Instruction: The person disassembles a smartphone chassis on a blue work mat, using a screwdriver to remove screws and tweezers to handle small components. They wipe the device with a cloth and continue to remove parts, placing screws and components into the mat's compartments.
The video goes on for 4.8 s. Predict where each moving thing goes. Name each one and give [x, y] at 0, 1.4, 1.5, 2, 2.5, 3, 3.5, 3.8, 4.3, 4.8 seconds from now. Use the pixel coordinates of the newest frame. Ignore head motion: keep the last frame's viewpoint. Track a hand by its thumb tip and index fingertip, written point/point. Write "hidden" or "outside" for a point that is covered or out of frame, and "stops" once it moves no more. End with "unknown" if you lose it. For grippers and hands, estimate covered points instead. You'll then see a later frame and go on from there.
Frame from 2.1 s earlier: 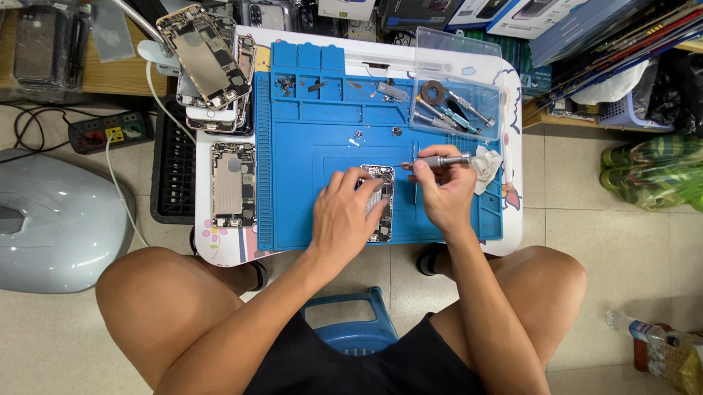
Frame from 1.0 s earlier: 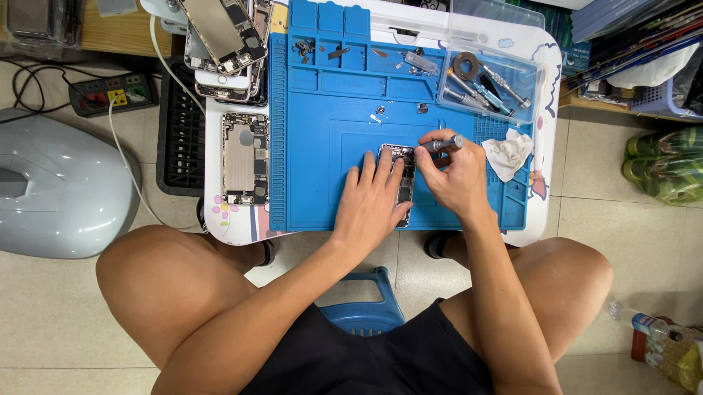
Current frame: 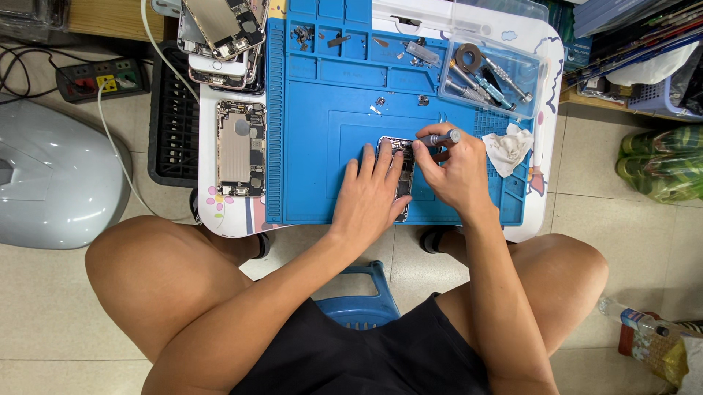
silver-grey precision screwdriver: [436, 139] [419, 141] [420, 141] [420, 141] [421, 140] [427, 143] [489, 126] [519, 93] [517, 80] [502, 83]
left hand: [410, 199]/[399, 155] [410, 199]/[396, 155] [409, 200]/[397, 156] [408, 200]/[396, 155] [409, 200]/[397, 156] [409, 201]/[397, 156] [417, 194]/[404, 151] [418, 187]/[403, 145] [418, 178]/[403, 147] [417, 180]/[403, 151]
right hand: [417, 140]/[418, 137] [427, 126]/[421, 127] [423, 125]/[423, 128] [422, 126]/[422, 125] [424, 131]/[424, 128] [422, 142]/[425, 140] [472, 117]/[479, 112] [513, 96]/[517, 84] [515, 82]/[514, 69] [502, 92]/[500, 79]

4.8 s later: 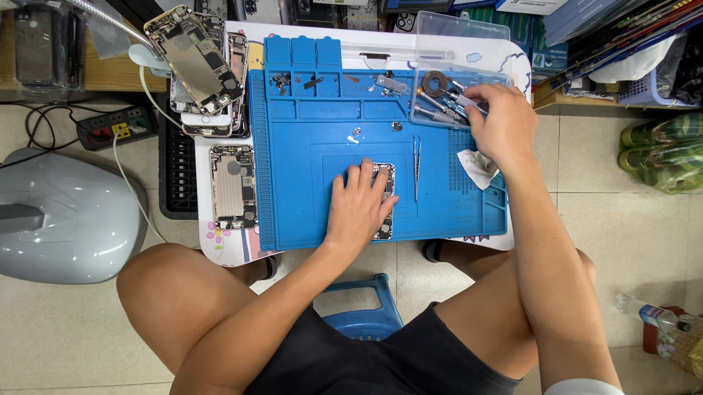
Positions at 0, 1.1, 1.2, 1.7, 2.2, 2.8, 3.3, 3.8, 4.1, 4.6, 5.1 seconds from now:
curved metal tweezers: [416, 169] [416, 169] [416, 169] [416, 169] [416, 169] [416, 169] [415, 169] [421, 152] [393, 143] [375, 142] [381, 143]
left hand: [398, 198]/[382, 172] [393, 210]/[380, 173] [393, 211]/[379, 174] [386, 219]/[375, 182] [385, 223]/[373, 186] [383, 225]/[375, 187] [382, 225]/[384, 187] [398, 222]/[388, 185] [395, 222]/[385, 187] stops
right hand: [470, 110]/[467, 98] [417, 162]/[429, 170] [417, 163]/[429, 170] [416, 165]/[429, 170] [413, 164]/[427, 170] [413, 164]/[426, 170] [412, 164]/[425, 168] [418, 155]/[430, 153] [397, 143]/[396, 132] [386, 137]/[384, 130] [389, 136]/[386, 133]

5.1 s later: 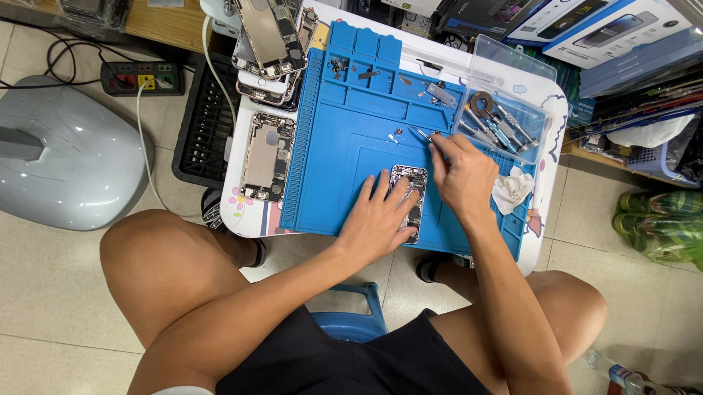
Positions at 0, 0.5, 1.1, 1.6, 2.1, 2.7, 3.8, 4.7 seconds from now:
curved metal tweezers: [435, 145] [445, 170] [446, 189] [453, 185] [431, 190] [431, 190] [435, 184] [421, 182]
left hand: [415, 231]/[415, 193] [405, 184]/[406, 173] [420, 177]/[425, 169] [413, 170]/[418, 167] [413, 169]/[419, 166] [414, 169]/[419, 166] [401, 181]/[398, 169] [400, 195]/[400, 172]
right hand: [434, 143]/[431, 139] [465, 172]/[448, 166] [467, 189]/[453, 186] [454, 187]/[448, 183] [428, 193]/[427, 190] [431, 192]/[430, 189] [437, 184]/[432, 183] [425, 184]/[419, 183]

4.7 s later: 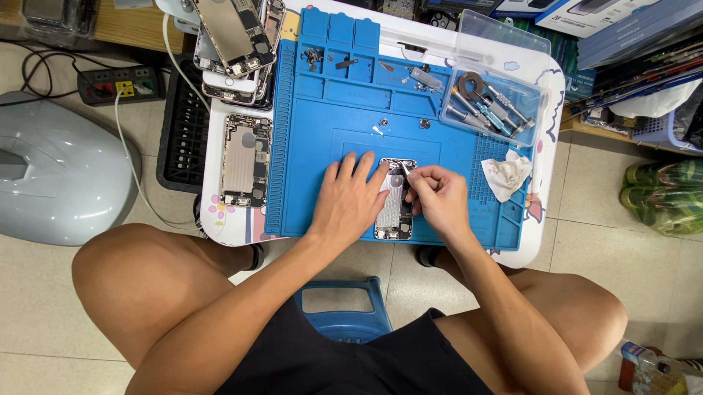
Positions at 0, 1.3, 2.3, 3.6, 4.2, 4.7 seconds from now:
curved metal tweezers: [409, 176] [420, 182] [410, 167] [422, 172] [441, 168] [453, 139]
right hand: [412, 177]/[407, 177] [411, 175]/[412, 178] [412, 165]/[414, 166] [417, 169]/[417, 165] [452, 158]/[438, 136] [431, 131]/[431, 131]

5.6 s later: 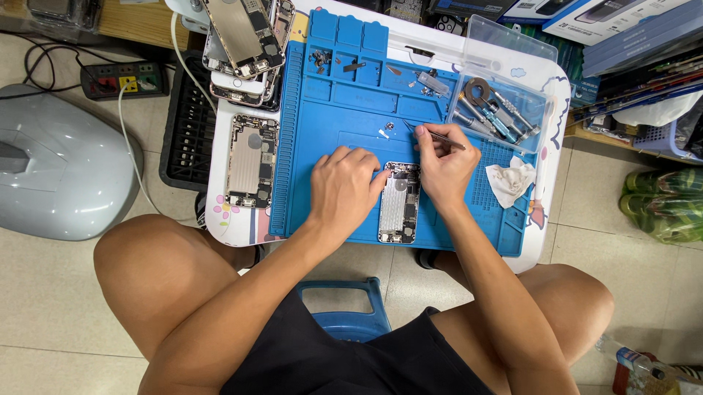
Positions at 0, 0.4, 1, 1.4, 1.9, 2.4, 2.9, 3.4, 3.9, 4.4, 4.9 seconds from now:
curved metal tweezers: [437, 137] [438, 138] [435, 139] [438, 150] [443, 175] [480, 187] [469, 192] [469, 192] [469, 192] [469, 192] hidden
light-blue precision screwdriver: [499, 125] [499, 125] [499, 125] [499, 125] [499, 125] [499, 125] [499, 125] [499, 123] [486, 159] [481, 170] [481, 176]
left hand: [385, 174]/[375, 172] [385, 168]/[376, 161] [383, 171]/[376, 162] [385, 153]/[381, 143] [393, 153]/[395, 148] [396, 157]/[395, 151] [408, 174]/[411, 171] [402, 173]/[402, 171] [408, 179]/[408, 177] [425, 187]/[422, 184] [426, 185]/[424, 182]
right hand: [421, 127]/[423, 130] [422, 127]/[424, 129] [418, 127]/[421, 128] [416, 136]/[418, 137] [414, 160]/[418, 160] [469, 183]/[459, 168] [508, 136]/[507, 137] [502, 132]/[510, 132] [479, 159]/[484, 153] [459, 165]/[458, 163] [467, 163]/[462, 172]

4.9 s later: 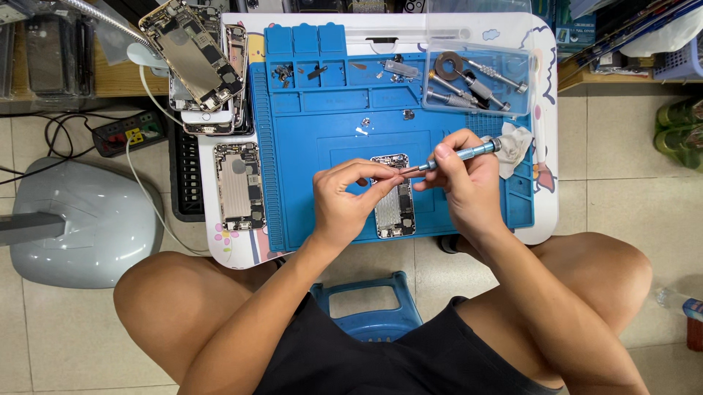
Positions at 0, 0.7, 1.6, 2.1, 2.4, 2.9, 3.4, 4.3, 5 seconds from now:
light-blue precision screwdriver: [458, 156] [450, 156] [453, 155] [453, 156] [452, 156] [451, 157] [428, 145] [413, 146] [408, 151]
left hand: [400, 177]/[395, 176] [394, 174]/[392, 171] [396, 176]/[393, 174] [395, 177]/[393, 174] [394, 177]/[393, 175] [393, 179]/[389, 171] [389, 199]/[376, 171] stops
right hand: [439, 146]/[439, 155] [433, 148]/[435, 155] [436, 148]/[437, 153] [435, 148]/[437, 154] [433, 149]/[435, 155] [432, 151]/[433, 157] [403, 137]/[411, 146] [392, 141]/[398, 153] [385, 146]/[394, 154]

